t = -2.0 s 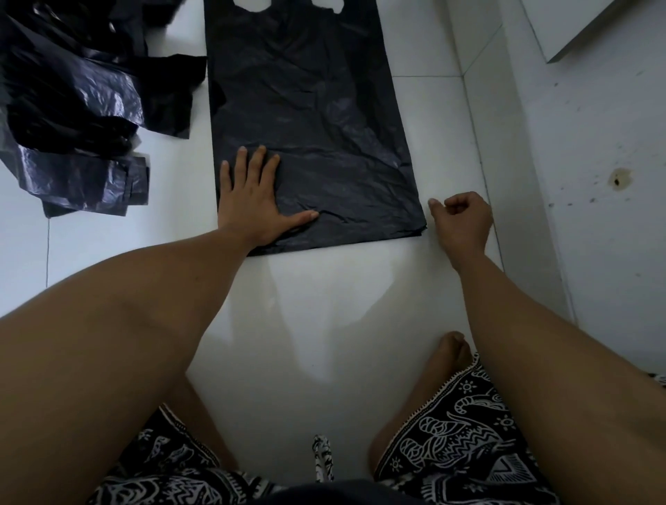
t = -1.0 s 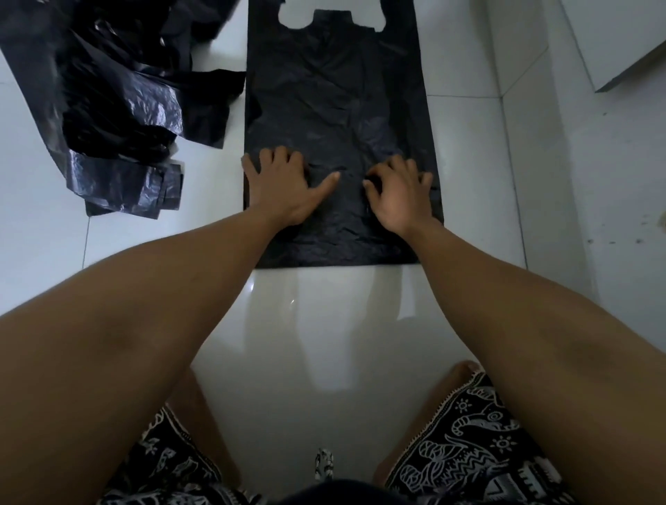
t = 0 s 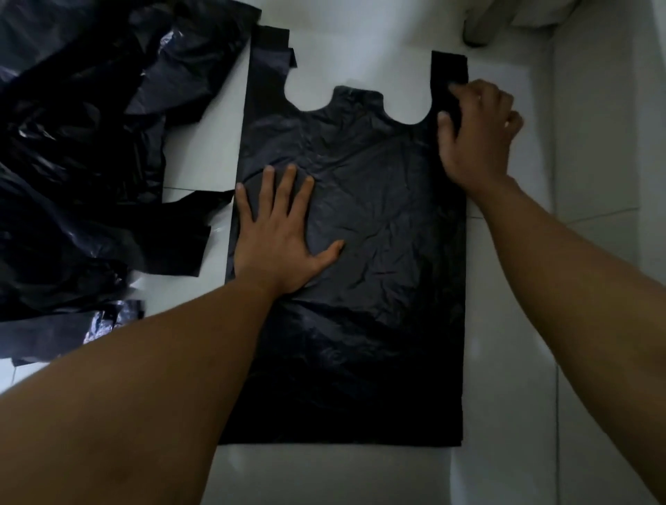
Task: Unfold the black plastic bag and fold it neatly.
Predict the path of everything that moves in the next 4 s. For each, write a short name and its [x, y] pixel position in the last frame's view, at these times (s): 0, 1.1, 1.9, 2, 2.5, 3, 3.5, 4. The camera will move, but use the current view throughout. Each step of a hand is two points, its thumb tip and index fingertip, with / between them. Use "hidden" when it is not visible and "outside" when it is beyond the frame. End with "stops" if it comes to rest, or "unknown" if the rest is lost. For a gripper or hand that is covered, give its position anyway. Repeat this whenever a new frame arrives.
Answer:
left hand: [341, 238]/[305, 175] [342, 237]/[306, 176] [340, 235]/[306, 175] [342, 236]/[305, 176] [344, 238]/[306, 175] [346, 241]/[307, 175] [329, 225]/[305, 171] [293, 313]/[276, 240]
right hand: [444, 118]/[453, 93] [278, 27]/[282, 15] [266, 22]/[263, 9] [281, 39]/[279, 29] [380, 91]/[381, 80] [485, 197]/[492, 183] [360, 265]/[359, 246] [360, 265]/[358, 244]

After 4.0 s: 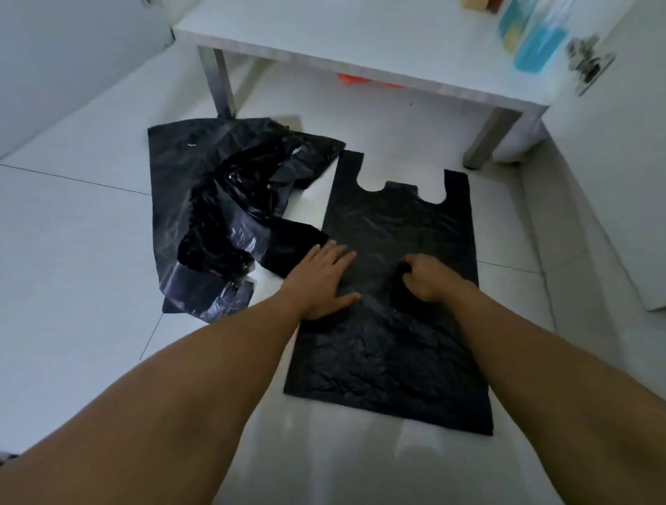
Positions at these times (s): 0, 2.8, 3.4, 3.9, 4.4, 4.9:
black plastic bag: [229, 208] [415, 212] [383, 288] [391, 291] [389, 285] [389, 286]
left hand: [361, 293]/[353, 248] [341, 78]/[350, 96] [340, 222]/[342, 213] [350, 254]/[338, 231] [370, 326]/[355, 266] [369, 348]/[357, 291]
right hand: [404, 274]/[401, 266] [516, 152]/[496, 155] [463, 258]/[471, 251] [469, 266]/[479, 249] [424, 311]/[434, 296] [404, 342]/[412, 324]

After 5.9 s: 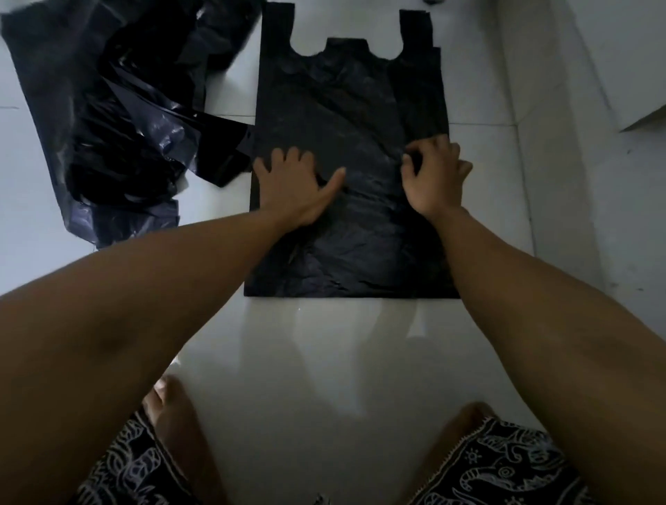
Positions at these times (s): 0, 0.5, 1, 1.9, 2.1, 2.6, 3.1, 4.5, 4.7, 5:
left hand: [341, 171]/[308, 170] [358, 124]/[328, 94] stops
right hand: [408, 158]/[410, 153] [424, 57]/[422, 44] [427, 28]/[437, 18] [406, 27]/[413, 32] [359, 80]/[367, 83] [325, 37]/[323, 43] [281, 57]/[279, 61] outside [335, 67]/[329, 68] [383, 33]/[376, 29]

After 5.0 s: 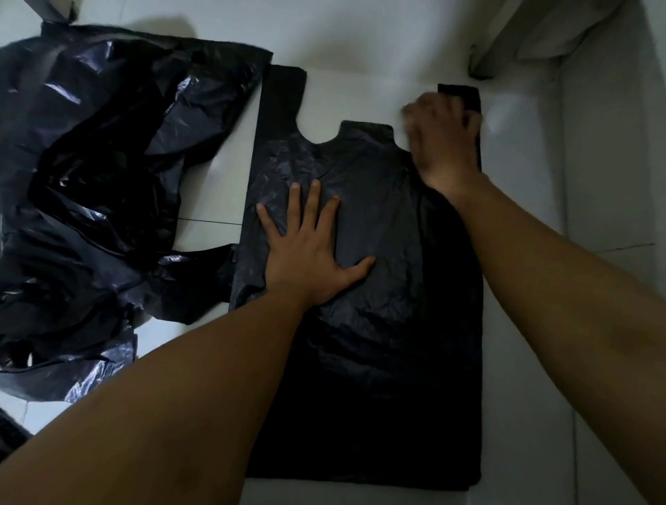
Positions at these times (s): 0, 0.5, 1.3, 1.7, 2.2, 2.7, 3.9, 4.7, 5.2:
black plastic bag: [99, 203] [99, 203] [99, 203] [99, 203] [99, 203] [99, 203] [110, 215] [0, 182] outside
left hand: [372, 254]/[333, 195] [375, 259]/[333, 197] [311, 219]/[283, 178] [314, 389]/[297, 339] [313, 393]/[297, 342] [308, 398]/[300, 339] outside outside unknown
right hand: [413, 124]/[405, 113] [462, 198]/[464, 183] [392, 304]/[397, 284] [387, 309]/[399, 283] [382, 382]/[382, 358] [416, 375]/[409, 350] [37, 112]/[27, 46] outside outside

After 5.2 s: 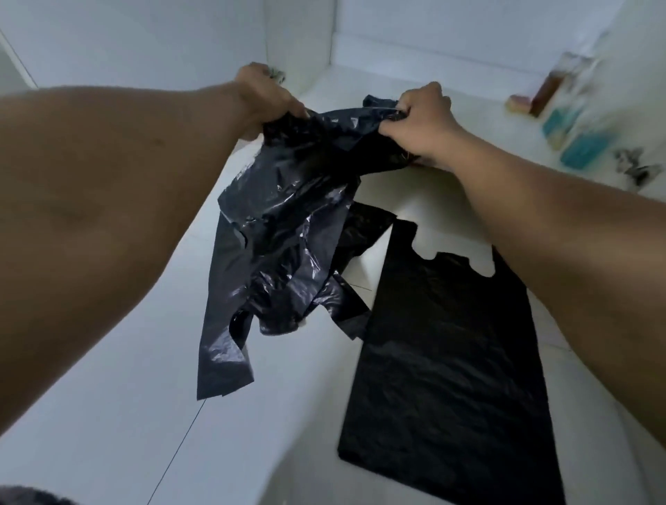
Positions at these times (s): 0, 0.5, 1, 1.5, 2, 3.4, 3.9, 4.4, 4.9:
black plastic bag: [307, 182] [459, 229] [511, 207] [538, 158] [491, 256] [444, 363] [440, 361] [441, 356] [446, 352]
left hand: [311, 115]/[292, 102] [418, 183]/[426, 180] [500, 114]/[497, 105] [527, 87]/[544, 91] [425, 300]/[431, 287] [423, 371]/[396, 380] [417, 430]/[394, 363] [404, 452]/[394, 366] [425, 430]/[409, 371]
right hand: [382, 125]/[396, 129] [583, 133]/[559, 146] [648, 168]/outside outside/[654, 123] [537, 330]/[544, 295] [491, 413]/[515, 385] [482, 420]/[503, 380] [479, 439]/[494, 405] [447, 413]/[451, 392]

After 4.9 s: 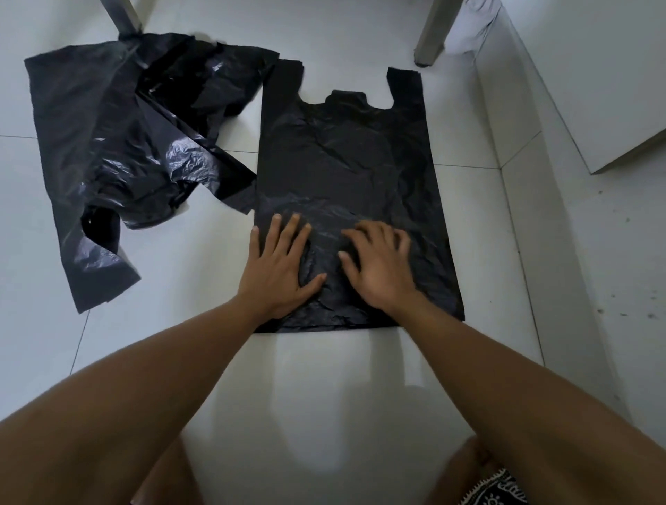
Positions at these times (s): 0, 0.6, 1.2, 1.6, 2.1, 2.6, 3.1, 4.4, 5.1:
left hand: [325, 272]/[306, 224] [327, 283]/[304, 231] [327, 155]/[313, 131] [339, 166]/[314, 136] [340, 168]/[315, 135] [339, 169]/[314, 136] [338, 168]/[313, 136] [326, 160]/[311, 140] [94, 127]/[88, 123]
right hand: [344, 252]/[349, 232] [444, 231]/[449, 221] [350, 158]/[345, 151] [423, 134]/[431, 126] [376, 109]/[380, 103] [279, 102]/[276, 97] [328, 109]/[329, 109] [373, 171]/[366, 161] [295, 119]/[290, 120]

